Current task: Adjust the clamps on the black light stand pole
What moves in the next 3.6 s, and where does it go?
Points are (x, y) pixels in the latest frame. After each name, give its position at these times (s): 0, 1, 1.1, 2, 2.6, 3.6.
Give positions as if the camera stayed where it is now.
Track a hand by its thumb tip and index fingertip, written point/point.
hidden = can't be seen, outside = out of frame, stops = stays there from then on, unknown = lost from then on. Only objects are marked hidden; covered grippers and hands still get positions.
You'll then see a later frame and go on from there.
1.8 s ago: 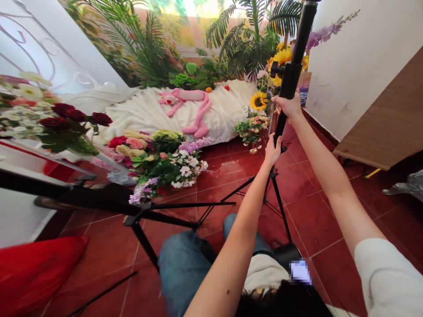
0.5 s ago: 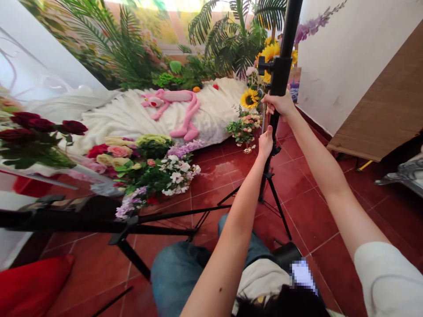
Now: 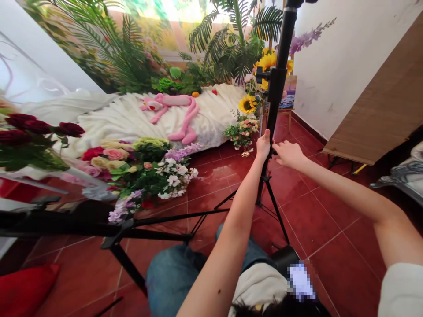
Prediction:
left hand: (267, 126)/(273, 142) (266, 127)/(272, 143) (266, 127)/(273, 143) (267, 127)/(273, 142) (266, 127)/(272, 143) (122, 212)/(126, 214)
right hand: (275, 155)/(274, 150) (274, 147)/(272, 160) (275, 148)/(273, 160) (267, 151)/(272, 151) (268, 148)/(276, 161) (275, 145)/(275, 160)

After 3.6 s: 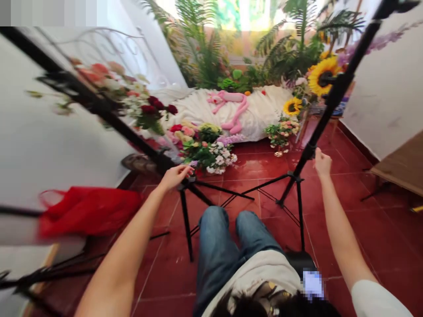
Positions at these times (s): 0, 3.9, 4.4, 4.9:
left hand: (194, 169)/(194, 171) (145, 137)/(150, 142) stops
right hand: (316, 147)/(313, 162) (165, 148)/(165, 148) (169, 149)/(165, 147) (166, 151)/(163, 148)

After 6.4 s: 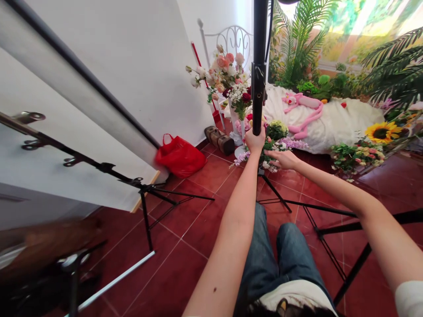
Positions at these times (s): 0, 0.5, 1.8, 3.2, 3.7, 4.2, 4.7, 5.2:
black light stand with lamp and cable: (256, 128) (257, 126) (257, 135) (256, 134) (256, 134) (255, 135) (263, 149) (299, 161)
left hand: (263, 124)/(262, 133) (263, 124)/(261, 131) (265, 129)/(259, 127) (264, 132)/(259, 130) (263, 132)/(254, 129) (263, 132)/(254, 126) (265, 157)/(253, 159) (371, 177)/(359, 168)

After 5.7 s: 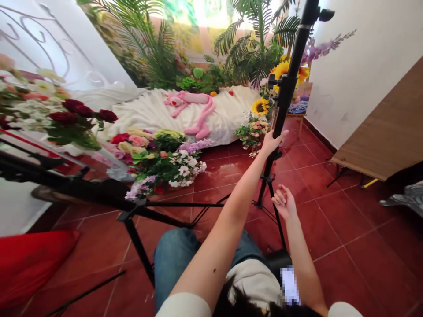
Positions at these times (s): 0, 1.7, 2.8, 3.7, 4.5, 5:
black light stand with lamp: (279, 125) (277, 130) (274, 139) stops
left hand: (290, 131)/(282, 136) (285, 135)/(279, 139) (282, 144)/(278, 138) stops
right hand: (281, 184)/(280, 187) (273, 107)/(274, 81) (273, 138)/(273, 117) (276, 157)/(281, 155) (281, 148)/(277, 162) (275, 158)/(282, 155)

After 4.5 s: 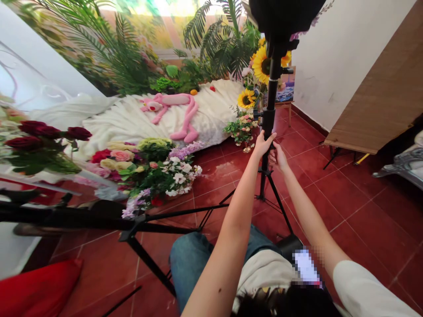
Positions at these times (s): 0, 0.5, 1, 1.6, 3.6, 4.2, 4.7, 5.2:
black light stand with lamp: (268, 129) (268, 130) (270, 127) (183, 211) stops
black light stand with lamp and cable: (76, 217) (76, 217) (76, 217) (76, 217) outside outside outside outside
left hand: (278, 133)/(273, 133) (278, 132)/(273, 133) (277, 132)/(273, 132) (215, 180)/(216, 181) (47, 209)/(39, 211) (43, 210)/(44, 212) unknown
right hand: (275, 139)/(273, 154) (270, 149)/(277, 146) (268, 147)/(272, 154) (267, 142)/(275, 157) (52, 197)/(67, 199) (36, 205)/(50, 203) outside/(13, 226) outside

